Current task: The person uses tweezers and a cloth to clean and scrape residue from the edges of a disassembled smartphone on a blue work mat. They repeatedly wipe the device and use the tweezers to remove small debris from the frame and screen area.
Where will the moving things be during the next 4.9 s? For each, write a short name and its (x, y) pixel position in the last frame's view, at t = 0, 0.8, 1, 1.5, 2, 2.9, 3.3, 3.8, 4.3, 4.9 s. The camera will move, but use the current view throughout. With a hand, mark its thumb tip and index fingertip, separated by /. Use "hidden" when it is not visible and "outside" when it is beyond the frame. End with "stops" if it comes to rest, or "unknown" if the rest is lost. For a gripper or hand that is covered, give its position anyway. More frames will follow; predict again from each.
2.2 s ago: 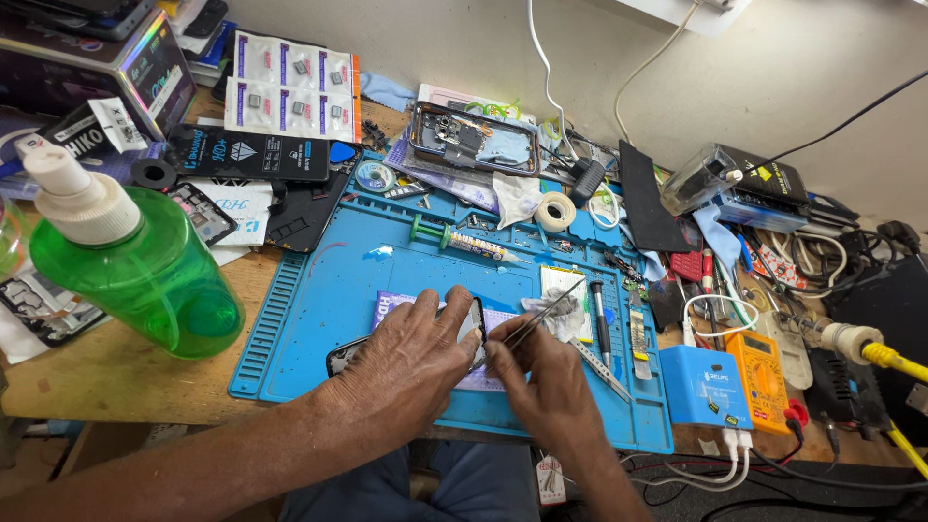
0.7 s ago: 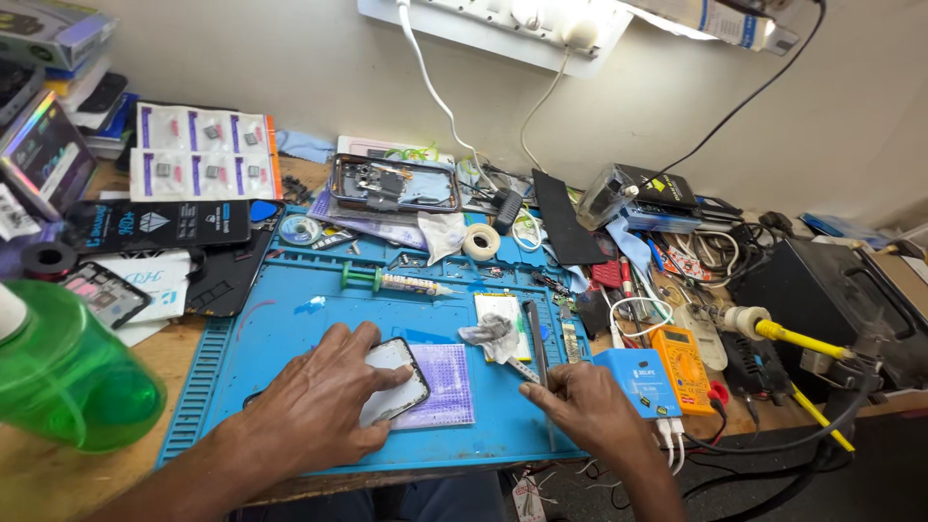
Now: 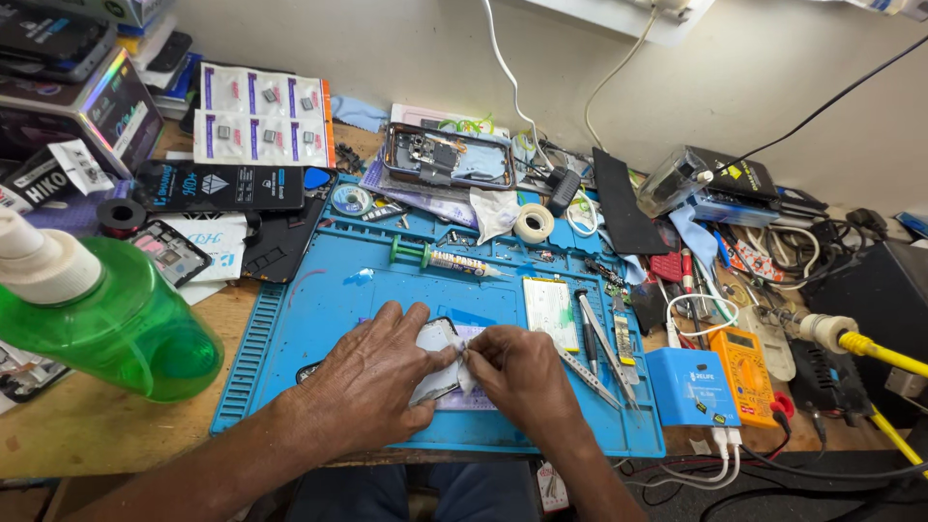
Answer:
smartphone frame: (394, 370) (398, 370) (398, 373) (396, 372) (397, 371) (391, 373) (390, 373) (391, 371) (398, 372) (435, 417)
crumpled gray-white cloth: (468, 362) (518, 370) (485, 363) (445, 387) (530, 365) (468, 373) (463, 361) (463, 356) (460, 348) (529, 377)
left hand: (418, 408)/(450, 354) (419, 410)/(447, 358) (420, 411)/(448, 360) (421, 409)/(445, 356) (421, 416)/(450, 357) (421, 417)/(447, 355) (424, 412)/(453, 348) (426, 413)/(450, 352) (428, 415)/(451, 352) (437, 372)/(446, 326)
right hand: (471, 358)/(475, 356) (512, 366)/(512, 365) (489, 370)/(487, 356) (459, 396)/(450, 379) (527, 368)/(521, 352) (467, 364)/(480, 368) (464, 362)/(478, 366) (466, 359)/(482, 368) (473, 356)/(486, 361) (539, 378)/(530, 358)

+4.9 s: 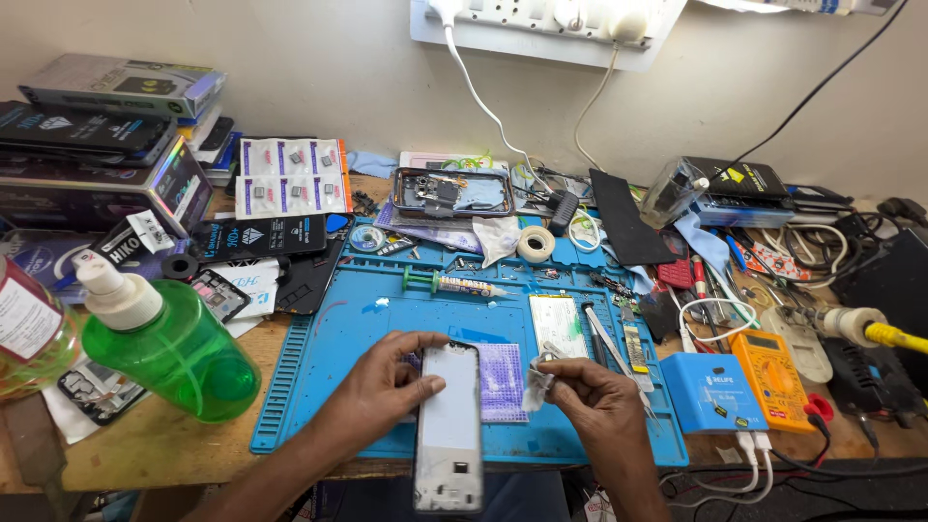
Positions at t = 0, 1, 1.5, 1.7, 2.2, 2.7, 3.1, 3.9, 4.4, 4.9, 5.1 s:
smartphone frame: (450, 426) (452, 407) (454, 404) (457, 403) (463, 407) stops
crumpled gray-white cloth: (538, 383) (468, 335) (479, 392) (539, 305) (509, 279) stops
perforated silver tweezers: (560, 355) (560, 355) (560, 355) (563, 353) (570, 348) (602, 477) (603, 434) (522, 425) (517, 418) (510, 406) (509, 384)
purple bubble-wrap packet: (467, 381) (467, 381) (467, 381) (467, 381) (458, 368) stops
left hand: (443, 380)/(452, 338) (450, 416)/(456, 366) (452, 418)/(459, 370) (448, 413)/(460, 365) (439, 486)/(477, 422) (523, 495)/(510, 500) (467, 470)/(470, 397) (457, 495)/(470, 381) (455, 489)/(471, 385) (452, 479)/(471, 384) (441, 466)/(471, 386)
right hand: (548, 383)/(538, 365) (473, 348)/(482, 349) (486, 377)/(486, 372) (551, 331)/(539, 311) (589, 370)/(585, 345) (584, 501)/(591, 472) (570, 442)/(572, 423) (502, 414)/(503, 394) (498, 407)/(499, 386) (493, 389)/(493, 371) (494, 382)/(495, 363)

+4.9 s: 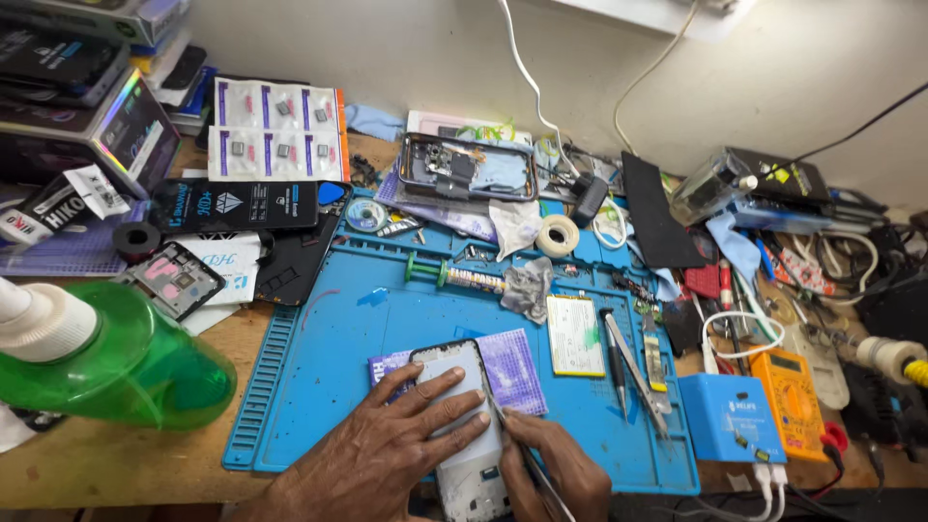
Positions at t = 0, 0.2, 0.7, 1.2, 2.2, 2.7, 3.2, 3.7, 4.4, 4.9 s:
perforated silver tweezers: (532, 467) (531, 435) (530, 445) (528, 431) (514, 402) (518, 416) (527, 425) (531, 440) (532, 459) (531, 467)
left hand: (448, 521)/(480, 414) (436, 499)/(479, 414) (442, 496)/(483, 411) (439, 497)/(484, 412) (432, 473)/(478, 419) (428, 475)/(475, 419) (435, 488)/(478, 411) outside/(479, 408) outside/(480, 409) outside/(479, 411)
right hand: (503, 422)/(506, 403) (504, 411)/(508, 390) (500, 402)/(505, 383) (499, 397)/(503, 377) (493, 389)/(496, 368) (495, 399)/(499, 377) (502, 405)/(506, 384) (500, 401)/(504, 382) (501, 418)/(505, 399) (502, 426)/(507, 406)

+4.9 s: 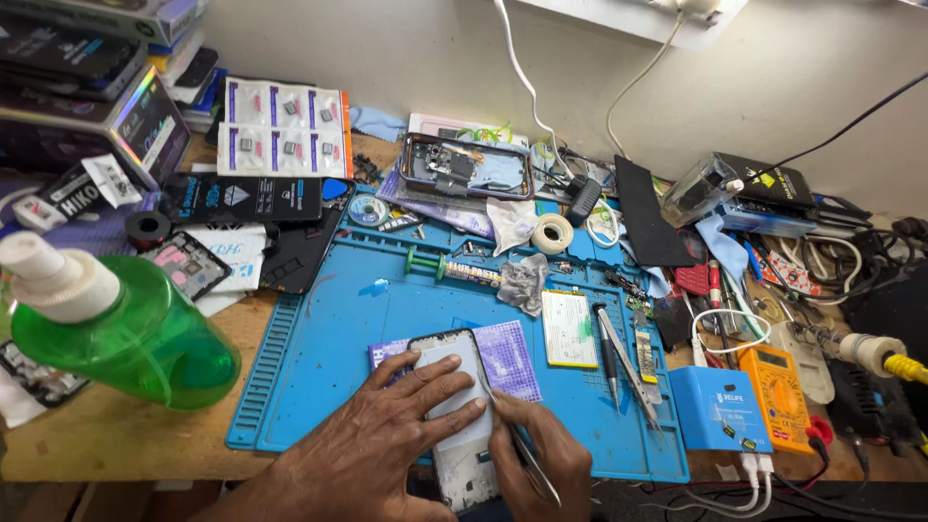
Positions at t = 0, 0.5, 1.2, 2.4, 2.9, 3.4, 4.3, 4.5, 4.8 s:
smartphone frame: (461, 418) (460, 416) (462, 419) (464, 404) (467, 399) stops
perforated silver tweezers: (525, 452) (524, 458) (525, 455) (549, 497) (540, 504) outside outside (547, 516) outside
left hand: (450, 521)/(474, 400) outside/(474, 402) outside/(475, 403) (461, 504)/(470, 387) (463, 502)/(476, 383) stops
right hand: (497, 416)/(501, 397) (502, 429)/(508, 408) (501, 430)/(506, 405) (518, 441)/(522, 419) (518, 471)/(527, 449) (527, 482)/(536, 464) (524, 486)/(533, 470) (527, 490)/(535, 473) (534, 500)/(540, 483)

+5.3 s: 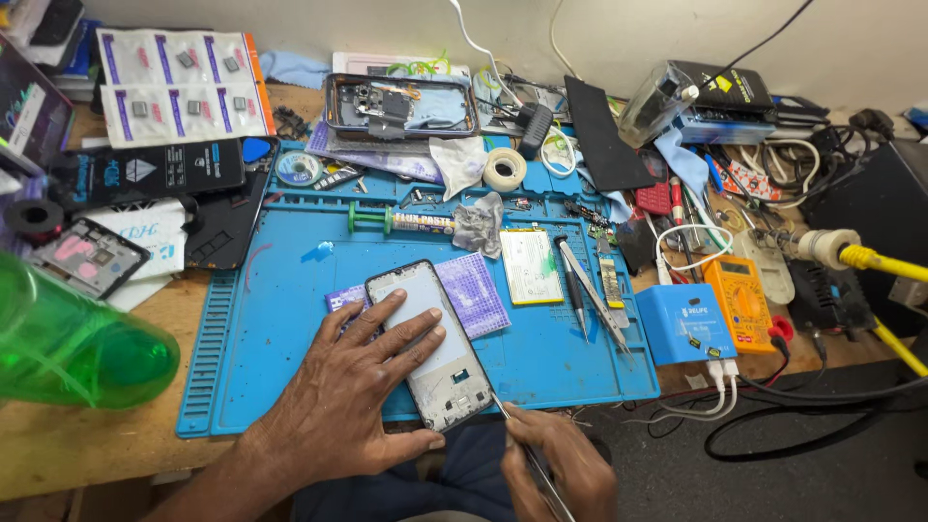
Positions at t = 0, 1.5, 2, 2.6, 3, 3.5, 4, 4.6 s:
perforated silver tweezers: (531, 461) (536, 464) (535, 460) (519, 435) (519, 435) (526, 432) (508, 374) (475, 307)
right hand: (507, 432)/(512, 414) (507, 434)/(510, 421) (507, 429)/(511, 413) (495, 407)/(498, 387) (492, 401)/(494, 383) (500, 405)/(501, 386) (471, 348)/(475, 331) (442, 302)/(443, 291)

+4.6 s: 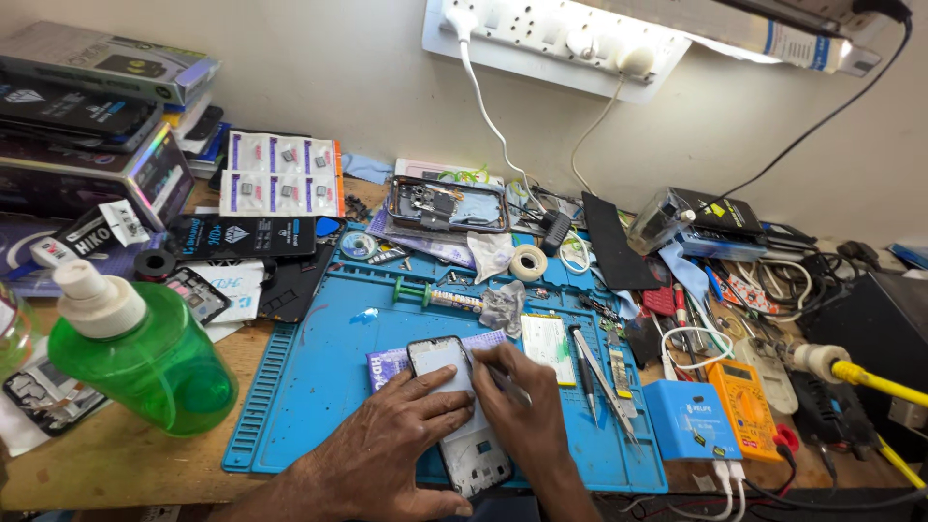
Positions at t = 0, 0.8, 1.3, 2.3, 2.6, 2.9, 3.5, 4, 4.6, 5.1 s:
crumpled gray-white cloth: (503, 307) (503, 307) (503, 307) (514, 304) (536, 340) (578, 315) (480, 388) (476, 270) (440, 321) (468, 340)
perforated silver tweezers: (503, 381) (500, 402) (560, 388) (550, 409) stops
flux paste syringe with green plunger: (445, 299) (445, 299) (445, 299) (461, 303) (490, 316) (498, 310) (498, 310) (470, 273) (510, 285) (510, 285)
left hand: (464, 511)/(464, 408) (461, 508)/(474, 411) (451, 512)/(458, 414) (455, 514)/(458, 413) (458, 497)/(460, 405) (459, 493)/(460, 404) (455, 490)/(463, 403) (454, 496)/(458, 407) stops
right hand: (477, 372)/(477, 363) (477, 381)/(479, 361) (520, 368)/(516, 375) (516, 314)/(521, 300) (557, 345)/(556, 334) (596, 321)/(595, 304) (492, 398)/(495, 391) (469, 287)/(464, 289) (453, 335)/(467, 335) (465, 358)/(481, 362)

